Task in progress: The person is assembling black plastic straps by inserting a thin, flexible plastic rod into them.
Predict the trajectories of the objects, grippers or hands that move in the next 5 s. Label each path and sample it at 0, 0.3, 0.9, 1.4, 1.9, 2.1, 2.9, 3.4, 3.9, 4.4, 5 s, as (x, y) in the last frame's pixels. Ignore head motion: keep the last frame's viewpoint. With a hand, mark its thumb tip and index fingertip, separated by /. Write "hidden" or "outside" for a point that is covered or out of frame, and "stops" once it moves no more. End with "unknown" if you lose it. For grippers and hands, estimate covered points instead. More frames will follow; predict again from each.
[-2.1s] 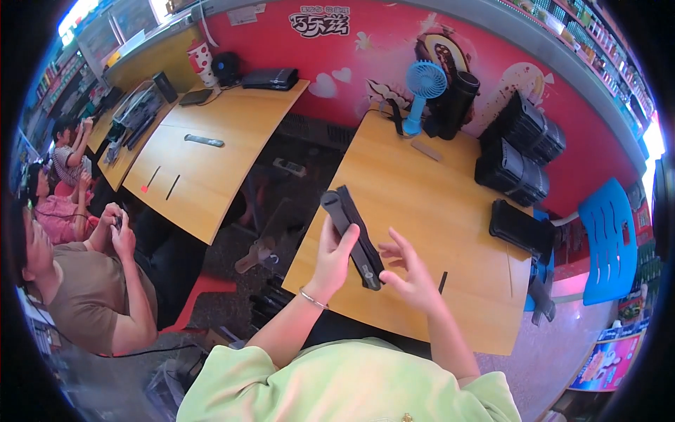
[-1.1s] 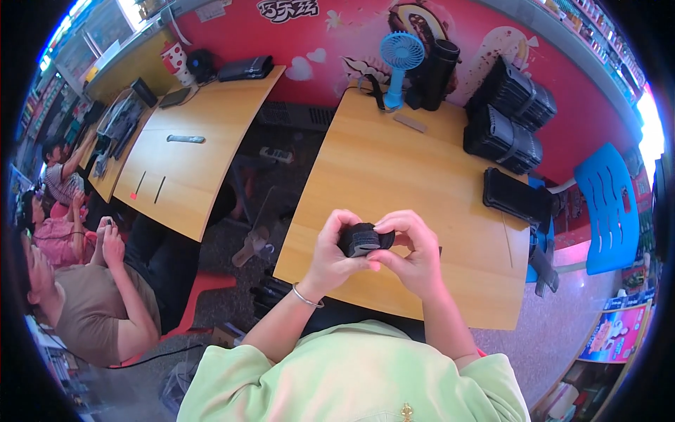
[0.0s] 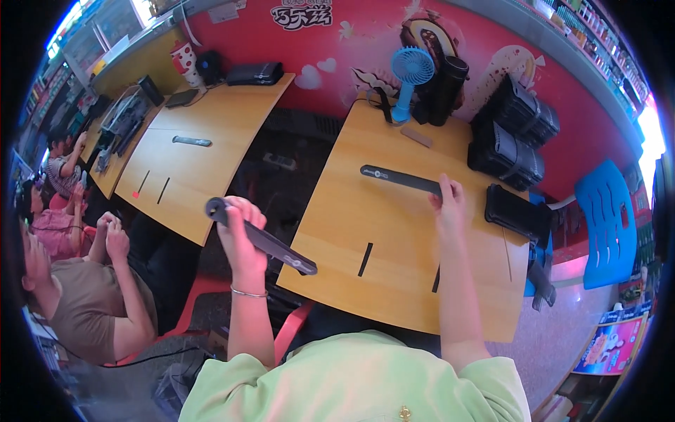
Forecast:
stack of black straps: (264, 239) (311, 245) (368, 235) (366, 249) (331, 234) (298, 224) (272, 231) (325, 231) (359, 213) (369, 214) (369, 214)
stack of black straps: (403, 179) (379, 152) (379, 152) (379, 152) (379, 152) (379, 152) (379, 152) (379, 152) (379, 152) (379, 152) (364, 139)
stack of black straps: hidden hidden hidden hidden (383, 235) (415, 229) (423, 220) (395, 189) (397, 183) (397, 183) (377, 163)
left hand: (233, 203)/(243, 206) (303, 219)/(308, 208) (374, 233)/(369, 224) (370, 232)/(369, 227) (290, 195)/(312, 200) (235, 191)/(253, 187) (237, 198)/(251, 183) (341, 233)/(344, 213) (407, 229)/(417, 209) (393, 190)/(400, 162) (365, 167)/(365, 153)
right hand: (448, 174)/(448, 179) (427, 173)/(434, 167) (371, 237)/(383, 210) (385, 236)/(389, 213) (425, 217)/(424, 203) (475, 209)/(470, 199) (475, 216)/(473, 212) (440, 202)/(441, 198) (470, 238)/(467, 232) (475, 282)/(479, 275) (471, 282)/(476, 274)

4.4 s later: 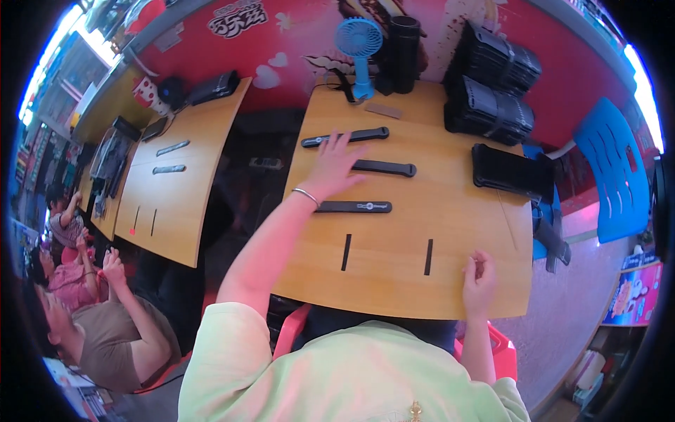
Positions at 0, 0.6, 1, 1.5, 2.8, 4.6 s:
stack of black straps: (346, 207) (346, 207) (346, 207) (346, 207) (346, 207) (315, 208)
stack of black straps: (348, 136) (329, 127) (331, 116) stops
stack of black straps: (374, 166) (349, 149) (347, 137) stops
left hand: (369, 174)/(370, 144) (336, 156)/(335, 141) (340, 142)/(337, 125) (272, 276)/(214, 66) (349, 216)/(344, 187) (362, 243)/(358, 215)
right hand: (476, 258)/(479, 250) (471, 259)/(476, 249) (471, 259)/(474, 250) (465, 254)/(468, 248) (464, 256)/(465, 251) (459, 244)/(465, 233)

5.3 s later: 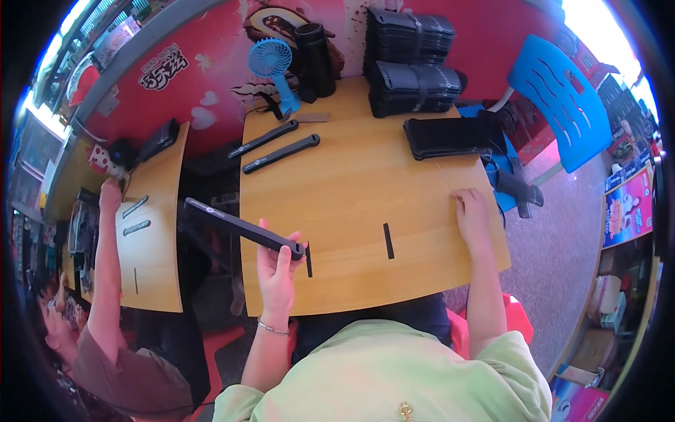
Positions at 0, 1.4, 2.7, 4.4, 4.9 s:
stack of black straps: (245, 228) (261, 229) (293, 227) (297, 226) (298, 228)
thin yellowish rod: (457, 187) (372, 236) (471, 392) (569, 410) hidden
left hand: (289, 244)/(267, 220) (314, 249)/(305, 226) (337, 263)/(331, 239) stops
right hand: (462, 200)/(462, 191) (401, 237)/(391, 230) unknown

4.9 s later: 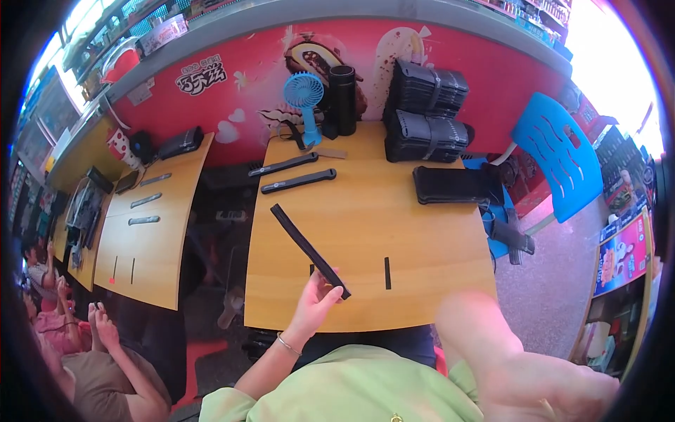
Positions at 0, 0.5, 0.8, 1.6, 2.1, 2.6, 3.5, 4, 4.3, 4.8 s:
stack of black straps: (309, 250) (303, 249) (277, 241) (270, 251) (278, 308) (269, 280) (274, 241) (295, 229) (326, 237) (318, 224)
thin yellowish rod: hidden hidden hidden (343, 276) (341, 281) (338, 274) (336, 270) (344, 259) (361, 240) (367, 247)
single black strap: hidden hidden hidden hidden hidden hidden hidden hidden (349, 261) (322, 245)
left hand: (343, 286)/(340, 267) (340, 284)/(335, 264) (321, 269)/(316, 247) (319, 269)/(311, 249) (324, 271)/(311, 259) (332, 275)/(316, 257) (336, 267)/(325, 243) (345, 278)/(343, 253) (348, 298)/(353, 282) (330, 265)/(338, 267)

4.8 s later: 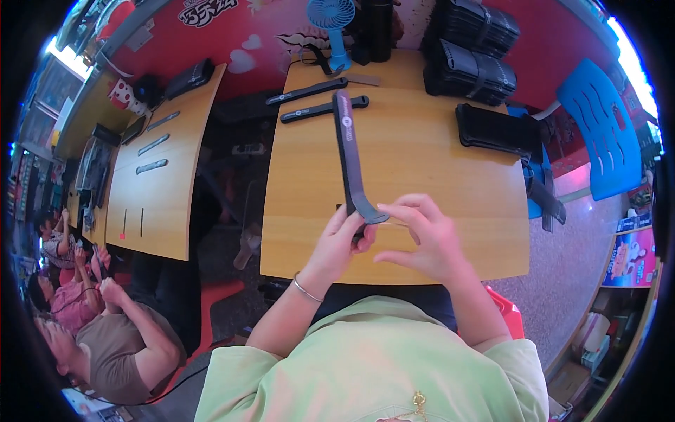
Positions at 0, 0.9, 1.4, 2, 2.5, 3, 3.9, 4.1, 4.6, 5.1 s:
stack of black straps: (349, 158) (387, 181) (349, 235) (304, 180) (320, 170) (312, 172) (290, 221) (301, 237) (274, 206) (283, 233)
thin yellowish rod: (409, 190) (420, 207) (549, 153) (454, 144) (450, 189) (429, 197) (373, 217) (380, 204) (369, 215) (368, 216)
single black strap: (356, 185) (389, 209) (462, 187) (429, 136) (443, 146) stops
left hand: (362, 208)/(371, 211) (372, 220)/(376, 225) (317, 264)/(316, 263) (301, 216)/(319, 221) (343, 217)/(353, 204) (349, 202)/(355, 184) (367, 212)/(350, 192) (376, 219)/(362, 201) (353, 205)/(339, 184) (363, 210)/(345, 194)
right hand: (384, 247)/(388, 203) (407, 211)/(405, 199) (522, 151)/(522, 147) (468, 147)/(468, 141) (449, 191)/(454, 175) (416, 217)/(402, 193) (383, 223)/(381, 187) (385, 214)/(384, 181) (378, 223)/(372, 202) (374, 221)/(370, 196)

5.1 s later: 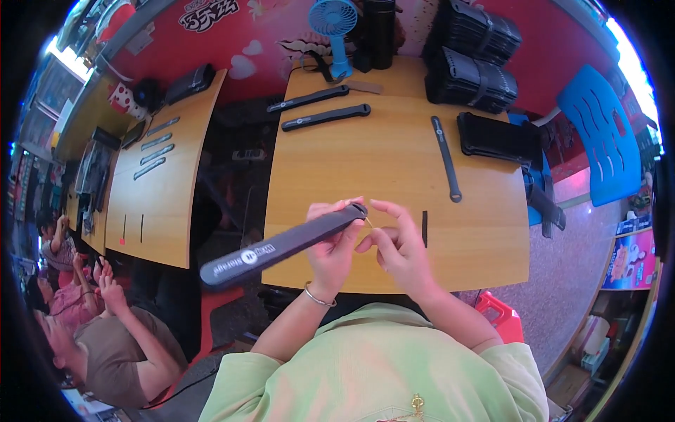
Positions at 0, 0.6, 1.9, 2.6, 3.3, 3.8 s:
stack of black straps: (287, 244) (300, 172) (329, 185) (359, 179) (357, 239) (307, 195)
thin yellowish rod: (371, 226) hidden (443, 181) (400, 242) (509, 180) (463, 159)
single black strap: hidden hidden (333, 195) (372, 196) (469, 155) (443, 134)
left hand: (367, 221)/(350, 205) (364, 212)/(347, 181) (339, 228)/(346, 224) (374, 214)/(381, 208) (321, 268)/(332, 267) (306, 226)/(324, 223)
right hand: (377, 231)/(373, 207) (374, 220)/(367, 196) (447, 188)/(446, 173) (393, 244)/(397, 215) (520, 129)/(515, 129) (470, 154)/(469, 144)

